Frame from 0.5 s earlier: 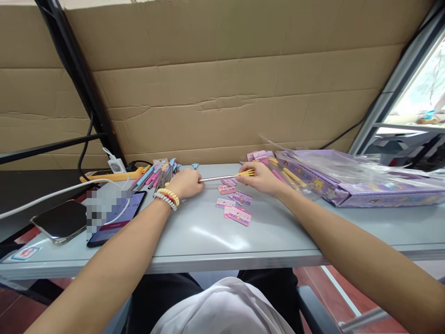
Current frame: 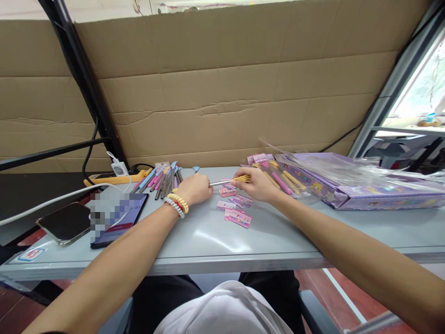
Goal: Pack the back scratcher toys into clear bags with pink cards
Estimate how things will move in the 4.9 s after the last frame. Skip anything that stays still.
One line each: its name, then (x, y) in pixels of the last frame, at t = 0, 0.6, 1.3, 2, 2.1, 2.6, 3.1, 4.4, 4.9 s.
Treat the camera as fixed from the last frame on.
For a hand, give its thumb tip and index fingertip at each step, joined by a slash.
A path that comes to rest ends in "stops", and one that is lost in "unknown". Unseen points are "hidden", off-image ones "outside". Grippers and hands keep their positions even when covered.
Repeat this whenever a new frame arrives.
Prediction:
yellow back scratcher with metal shaft: (222, 182) (224, 182) (219, 178) (221, 177) (223, 178) (222, 179) (237, 175) (256, 170) (253, 173)
clear plastic bag: hidden hidden hidden hidden hidden hidden hidden (174, 194) (174, 184)
left hand: (209, 187)/(204, 192) (210, 186)/(206, 189) (203, 180)/(200, 181) (199, 180)/(195, 180) (199, 179)/(195, 180) (203, 181)/(200, 184) (219, 183)/(219, 185) (183, 193)/(171, 191) unknown
right hand: (232, 183)/(236, 184) (231, 182)/(234, 184) (232, 178)/(231, 181) (234, 177)/(233, 181) (233, 177)/(232, 181) (232, 179)/(232, 180) (238, 176)/(230, 170) (249, 156)/(254, 174) (245, 162)/(253, 178)

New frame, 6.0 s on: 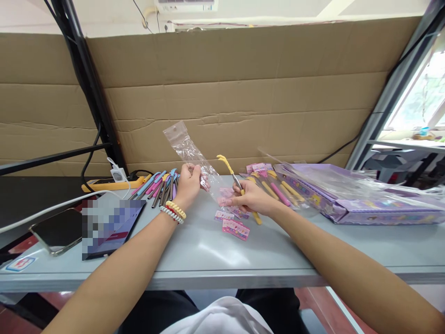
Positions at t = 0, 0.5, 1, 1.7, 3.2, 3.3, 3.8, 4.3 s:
yellow back scratcher with metal shaft: (239, 187) (239, 186) (239, 185) (238, 188) (231, 190) (231, 191) (231, 191) (213, 178)
clear plastic bag: (195, 160) (192, 154) (171, 151) (176, 159) (175, 163) (175, 165) (182, 152) (167, 158)
left hand: (200, 165)/(196, 168) (220, 184)/(215, 186) (202, 170)/(199, 174) (202, 167)/(199, 173) (225, 184)/(223, 188) (224, 187)/(225, 193) (228, 189)/(228, 192) (203, 167)/(202, 172)
right hand: (225, 202)/(241, 193) (229, 196)/(242, 192) (233, 191)/(247, 194) (230, 191)/(246, 199) (226, 198)/(233, 167) (226, 199)/(233, 168) (227, 202)/(229, 169) (229, 189)/(230, 184)

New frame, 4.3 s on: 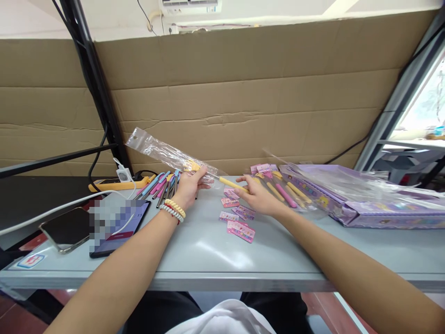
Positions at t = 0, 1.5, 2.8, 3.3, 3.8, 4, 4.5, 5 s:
yellow back scratcher with metal shaft: (218, 178) (209, 175) (209, 174) (217, 171) (218, 171) (219, 172) stops
clear plastic bag: (172, 158) (204, 171) (207, 170) (213, 163) (216, 166) (217, 166) (221, 167) (222, 166)
left hand: (208, 167)/(207, 172) (232, 190)/(231, 195) (229, 187)/(218, 183) (233, 189)/(228, 184) (238, 197)/(235, 193) (238, 203)/(235, 196) (234, 197)/(231, 189) (238, 205)/(233, 191)
right hand: (234, 189)/(235, 184) (230, 202)/(228, 186) (231, 204)/(229, 205) (233, 192)/(237, 198) (232, 192)/(240, 198) (231, 194)/(239, 200) (231, 194)/(234, 192) (232, 197)/(231, 189)

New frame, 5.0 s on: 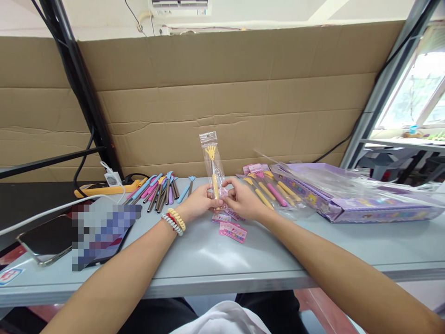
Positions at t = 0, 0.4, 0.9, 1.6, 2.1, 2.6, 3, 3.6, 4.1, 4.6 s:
yellow back scratcher with metal shaft: (214, 174) (201, 173) (205, 171) (208, 179) (209, 181) (209, 182) (210, 182) (210, 182) (211, 182) (220, 186)
clear plastic bag: (213, 168) (202, 168) (209, 166) (213, 175) (214, 178) (214, 178) (216, 179) (215, 179) (216, 179) (225, 185)
pink and purple card: (234, 214) (234, 214) (234, 214) (234, 214) (234, 214) (234, 214) (234, 214) (235, 215) (240, 194) (250, 175)
left hand: (229, 206)/(225, 192) (210, 197)/(207, 191) (197, 192)/(197, 195) (194, 195)/(194, 199) (193, 195)/(196, 197) (193, 195)/(196, 197) (193, 195)/(197, 197) (193, 196)/(195, 199) (193, 196)/(195, 199) (200, 198)/(203, 201)
right hand: (224, 199)/(223, 190) (239, 188)/(241, 189) (259, 185)/(260, 184) (260, 186)/(261, 186) (263, 186)/(264, 186) (256, 184)/(257, 185) (258, 189)/(258, 186) (237, 213)/(244, 206) (241, 192)/(243, 189) (253, 180)/(256, 183)

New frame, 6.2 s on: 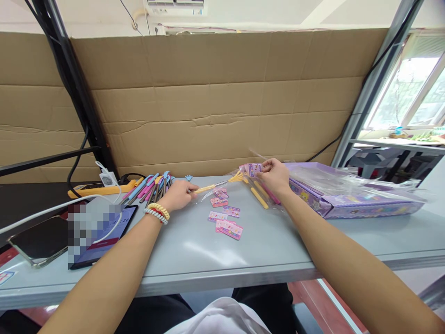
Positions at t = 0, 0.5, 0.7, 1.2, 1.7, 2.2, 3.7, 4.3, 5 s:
right hand: (258, 174)/(261, 168) (254, 173)/(252, 168) (255, 172)/(254, 169) (257, 174)/(254, 167) (261, 176)/(259, 168) (259, 182)/(260, 178) (260, 173)/(256, 171) (261, 170)/(259, 170) (252, 174)/(254, 168)

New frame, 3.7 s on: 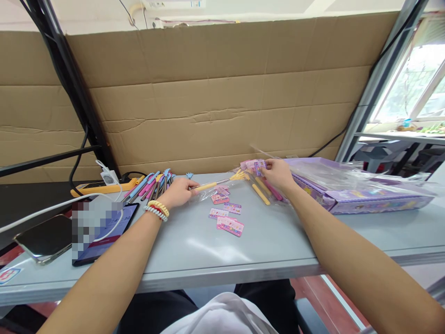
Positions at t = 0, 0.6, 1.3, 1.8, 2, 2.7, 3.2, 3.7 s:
pink and purple card: (259, 167) (260, 166) (253, 168) (252, 171) (252, 170) (249, 166) (253, 165) (224, 150)
left hand: (197, 192)/(201, 193) (197, 191)/(201, 193) (198, 191)/(201, 191) (197, 192)/(200, 192) (197, 191)/(201, 190) (197, 189)/(200, 191) (204, 197)/(205, 198) (226, 194)/(224, 197)
right hand: (261, 169)/(257, 167) (263, 166)/(261, 166) (253, 170)/(256, 164) (254, 175)/(255, 169) (255, 173)/(256, 168) (251, 166)/(251, 164) (248, 169)/(250, 171) (228, 177)/(239, 167)

